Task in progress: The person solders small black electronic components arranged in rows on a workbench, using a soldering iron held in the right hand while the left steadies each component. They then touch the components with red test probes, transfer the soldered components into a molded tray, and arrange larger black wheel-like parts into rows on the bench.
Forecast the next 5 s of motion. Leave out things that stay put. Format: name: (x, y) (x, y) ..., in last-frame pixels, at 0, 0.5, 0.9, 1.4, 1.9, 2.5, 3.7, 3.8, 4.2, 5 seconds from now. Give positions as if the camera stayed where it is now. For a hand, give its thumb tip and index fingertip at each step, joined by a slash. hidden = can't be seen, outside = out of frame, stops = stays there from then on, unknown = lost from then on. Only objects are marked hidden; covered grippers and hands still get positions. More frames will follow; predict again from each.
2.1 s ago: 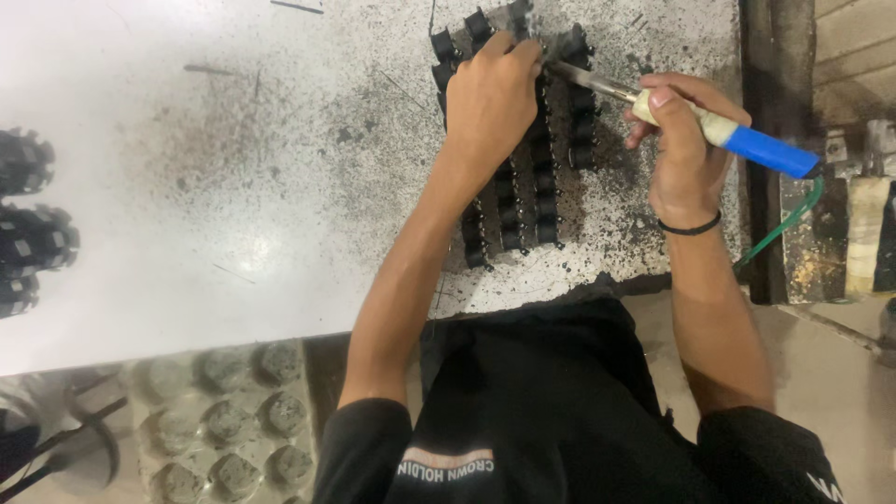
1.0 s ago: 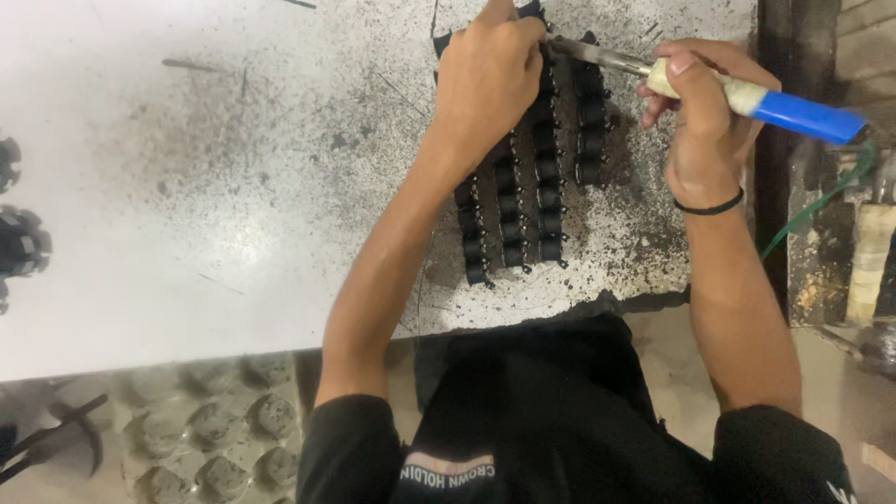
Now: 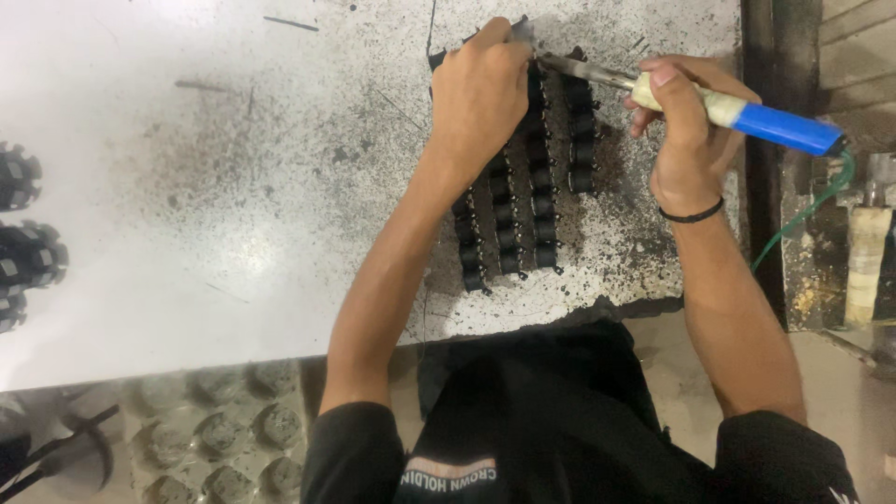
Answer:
soldering iron with blue and cream handle: (714, 106) (713, 102) (693, 80) (695, 81) (699, 78) (696, 76) (757, 114) stops
thin solder wire: (426, 301) (426, 304) (425, 300) (424, 294) (426, 297) (430, 276) (436, 270) (436, 281) (435, 308) (438, 308)
right hand: (670, 71)/(651, 63) (670, 73)/(649, 64) (665, 53)/(650, 38) (661, 57)/(651, 46) (667, 53)/(651, 47) (661, 51)/(650, 39) (735, 86)/(725, 76) (722, 84)/(715, 73) (710, 90)/(703, 80) (716, 84)/(700, 82)

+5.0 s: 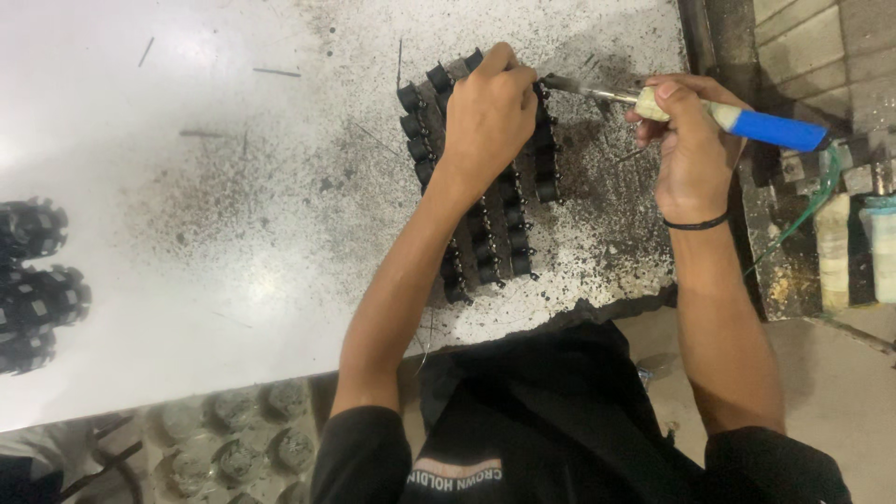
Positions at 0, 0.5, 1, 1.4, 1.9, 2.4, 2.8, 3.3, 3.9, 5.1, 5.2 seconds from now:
soldering iron with blue and cream handle: (708, 112) (709, 113) (703, 115) (721, 112) (741, 122) (716, 136) (721, 136) (730, 135) (719, 138) (720, 185) (721, 185)
left hand: (526, 88)/(529, 87) (528, 87)/(529, 87) (526, 81)/(527, 83) (529, 80)/(525, 80) (528, 79)/(524, 78) (531, 109)/(536, 106) (531, 116)/(540, 109) (534, 115)/(543, 108) (538, 103)/(539, 99) (539, 143)/(552, 125) (542, 142)/(552, 129)
right hand: (670, 87)/(657, 86) (671, 87)/(658, 89) (668, 87)/(655, 83) (681, 85)/(666, 80) (705, 94)/(690, 89) (679, 110)/(663, 107) (684, 108)/(669, 107) (694, 107)/(677, 111) (686, 111)/(670, 110) (688, 156)/(674, 152) (689, 155)/(674, 152)

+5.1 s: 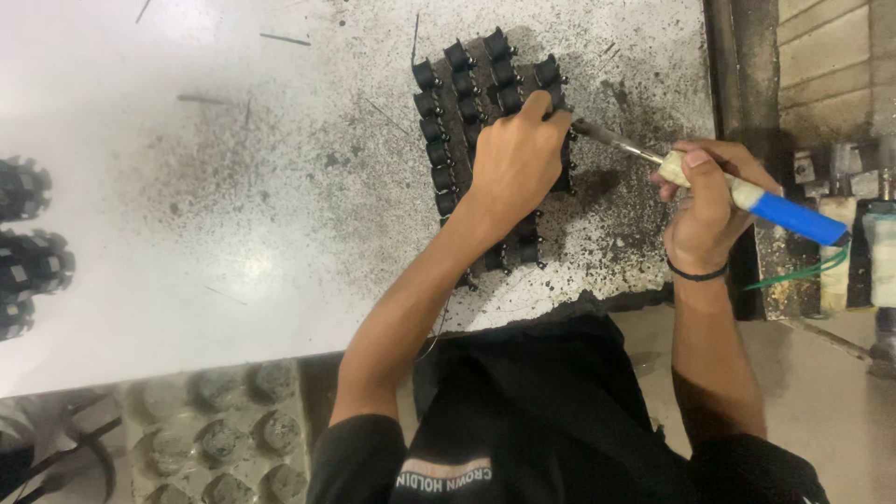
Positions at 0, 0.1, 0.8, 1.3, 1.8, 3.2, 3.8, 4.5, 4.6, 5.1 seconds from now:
soldering iron with blue and cream handle: (728, 186) (729, 186) (725, 189) (751, 195) (712, 228) (711, 236) (708, 236) (711, 262) (707, 260) (706, 269)
thin solder wire: (444, 314) (445, 312) (446, 311) (447, 311) (442, 314) (452, 310) (451, 310) (437, 335) stops
left hand: (549, 134)/(563, 116) (553, 134)/(563, 120) (551, 129)/(559, 123) (550, 126)/(550, 112) (549, 157)/(559, 148) (549, 157)/(557, 148) (550, 154)/(557, 145) (550, 192)/(556, 170) (549, 186)/(558, 166) (547, 187)/(558, 176)
right hand: (699, 155)/(684, 150) (700, 154)/(684, 151) (702, 156)/(686, 149) (722, 164)/(708, 158) (693, 197)/(681, 186) (692, 207)/(683, 192) (682, 206)/(674, 192) (694, 230)/(680, 219) (688, 232)/(678, 219) (684, 240)/(676, 227)

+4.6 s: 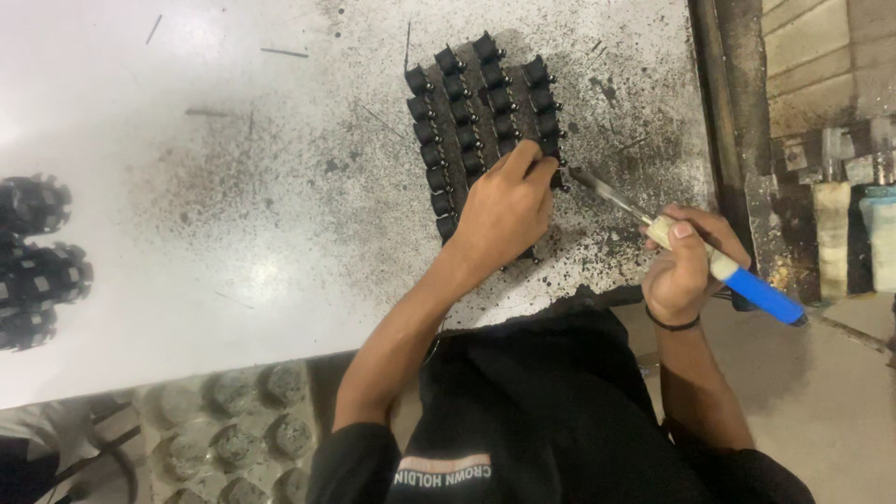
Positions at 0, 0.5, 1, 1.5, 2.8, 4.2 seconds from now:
soldering iron with blue and cream handle: (707, 253) (706, 262) (709, 262) (708, 266) (716, 264) (722, 265)
right hand: (686, 226)/(677, 213) (683, 234)/(675, 221) (687, 233)/(675, 221) (693, 235)/(680, 224) (695, 236)/(684, 226) (705, 234)/(694, 223)

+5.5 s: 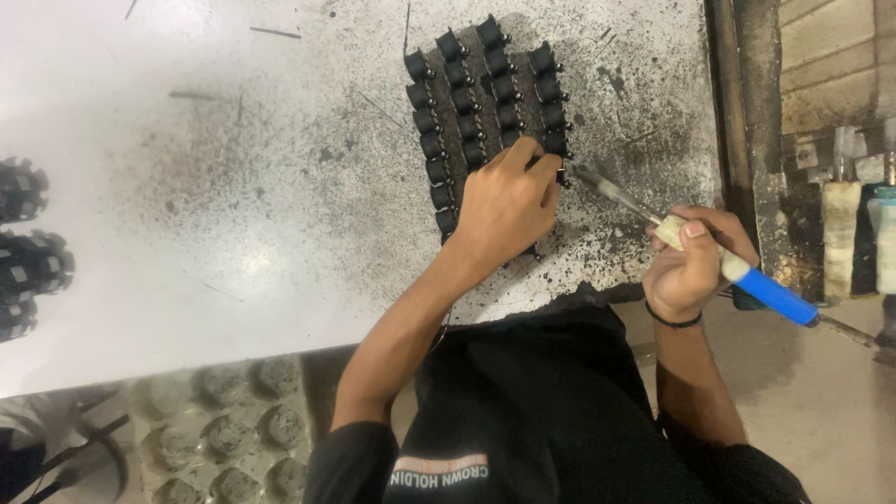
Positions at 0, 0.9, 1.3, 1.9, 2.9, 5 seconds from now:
soldering iron with blue and cream handle: (717, 256) (723, 258) (712, 255) (716, 255) outside outside
left hand: (546, 180)/(554, 165) (545, 175)/(551, 162) (549, 180)/(551, 163) (554, 177)/(555, 159) (283, 261)/(277, 265) (318, 304)/(313, 311)
right hand: (698, 227)/(683, 214) (705, 227)/(694, 214) (695, 225)/(683, 212) (698, 224)/(684, 211) outside unknown

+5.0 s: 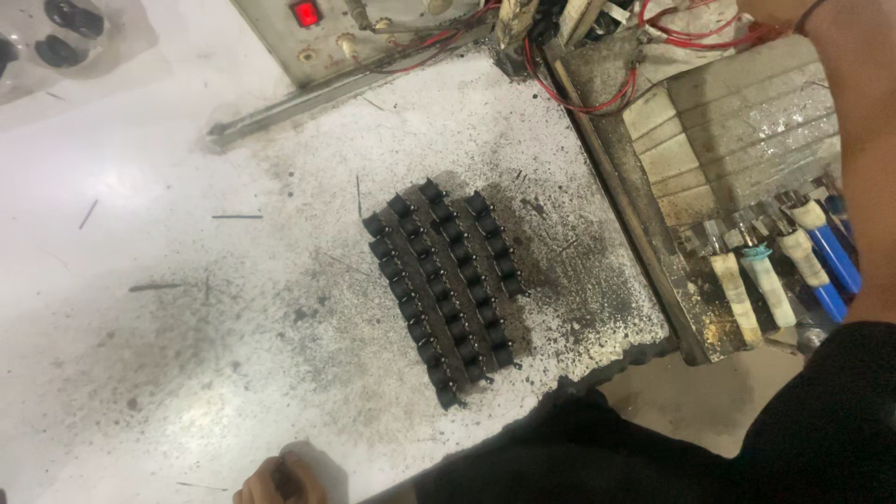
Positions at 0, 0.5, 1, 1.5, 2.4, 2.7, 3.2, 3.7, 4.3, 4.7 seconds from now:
red test probes with taped grips: (686, 38) (712, 17) (665, 7) (769, 352) (596, 248) (591, 248) (596, 277) (605, 274) (592, 232) (604, 220)
left hand: (290, 454)/(285, 464) (289, 440)/(280, 449) (361, 449)/(370, 433) (686, 467)/(699, 465) (599, 408)/(611, 403) (599, 407)/(606, 402) (602, 404)/(606, 397) (591, 407)/(599, 402) (597, 412)/(603, 403) (600, 413)/(600, 400)

